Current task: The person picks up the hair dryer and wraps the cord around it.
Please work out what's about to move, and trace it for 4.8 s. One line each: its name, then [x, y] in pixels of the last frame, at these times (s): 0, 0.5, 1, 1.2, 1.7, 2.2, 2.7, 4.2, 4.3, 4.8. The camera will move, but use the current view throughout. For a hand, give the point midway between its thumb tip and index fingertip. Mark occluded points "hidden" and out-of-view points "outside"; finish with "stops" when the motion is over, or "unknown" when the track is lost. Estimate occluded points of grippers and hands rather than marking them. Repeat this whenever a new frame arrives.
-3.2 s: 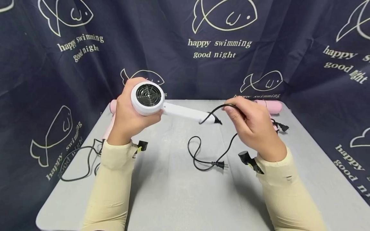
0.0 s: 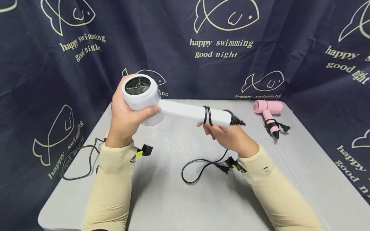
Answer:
white hair dryer with black cord: [164, 107] [157, 95] [167, 105] [169, 107] [172, 117] [167, 114] [159, 95] [173, 120] [174, 120] [167, 108]
left hand: [155, 93] [144, 83] [158, 91] [161, 95] [165, 103] [161, 99] [147, 85] [166, 105] [166, 104] [160, 95]
right hand: [205, 126] [196, 136] [209, 124] [216, 120] [220, 119] [211, 118] [198, 126] [217, 115] [214, 115] [205, 128]

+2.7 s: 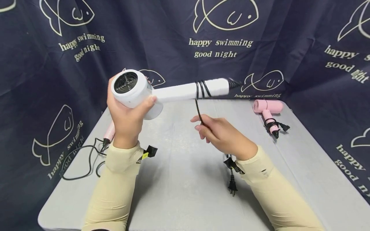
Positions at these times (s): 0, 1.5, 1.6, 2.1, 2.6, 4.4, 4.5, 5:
white hair dryer with black cord: [158, 95] [173, 120] [173, 119] [167, 107] [158, 95] [164, 108] [160, 103] [153, 95]
left hand: [147, 85] [166, 104] [166, 104] [159, 94] [146, 83] [156, 95] [151, 91] [141, 82]
right hand: [198, 126] [216, 114] [214, 115] [205, 127] [200, 138] [202, 128] [198, 131] [200, 142]

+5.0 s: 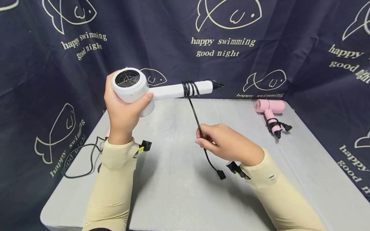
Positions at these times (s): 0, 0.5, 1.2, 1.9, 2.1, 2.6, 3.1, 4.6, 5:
white hair dryer with black cord: [155, 94] [167, 103] [173, 118] [166, 108] [161, 101] [156, 94] [163, 94] [181, 124] [170, 118]
left hand: [143, 81] [157, 89] [166, 103] [160, 94] [153, 89] [146, 83] [152, 84] [177, 111] [168, 103]
right hand: [202, 142] [218, 126] [217, 116] [209, 118] [204, 125] [207, 131] [209, 133] [226, 119] [224, 118]

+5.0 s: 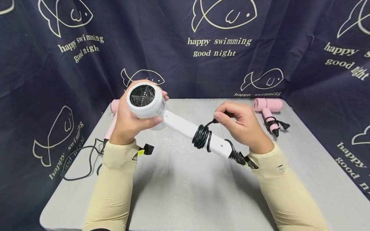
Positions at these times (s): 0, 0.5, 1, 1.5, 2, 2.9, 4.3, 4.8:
white hair dryer with black cord: [166, 118] [162, 101] [169, 101] [166, 98] [170, 102] [174, 103] [230, 105] [240, 106]
left hand: [163, 103] [156, 88] [163, 90] [160, 88] [165, 92] [158, 92] [168, 100] [173, 103]
right hand: [220, 117] [213, 119] [208, 120] [229, 93] [214, 105] [206, 120] [241, 119] [249, 122]

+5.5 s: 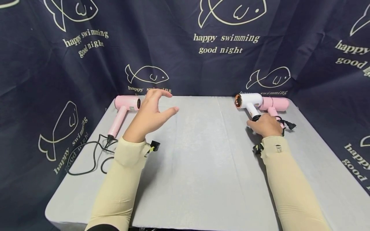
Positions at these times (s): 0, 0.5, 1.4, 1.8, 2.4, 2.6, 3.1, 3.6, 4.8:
large pink hair dryer with black cord: [124, 109] [124, 109] [126, 106] [125, 109] [126, 103] [127, 93] [143, 48] [169, 46] [180, 81]
left hand: [177, 103] [168, 101] [129, 111] [125, 116] [125, 111] [129, 104] [152, 63] [185, 55] unknown
right hand: [258, 125] [257, 121] [247, 102] [246, 111] [240, 113] [238, 110] [225, 106] [213, 93] [217, 101]

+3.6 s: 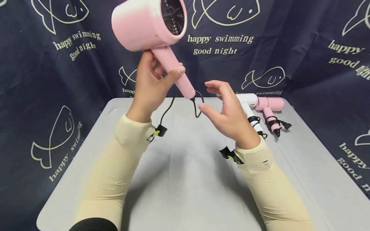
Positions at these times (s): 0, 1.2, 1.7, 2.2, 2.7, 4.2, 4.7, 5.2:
large pink hair dryer with black cord: [160, 49] [173, 85] [152, 100] [130, 97] [140, 110] [151, 93] [148, 104] [149, 103]
right hand: [207, 95] [211, 103] [214, 107] [245, 117] [245, 126] [208, 106] [220, 96] [210, 108]

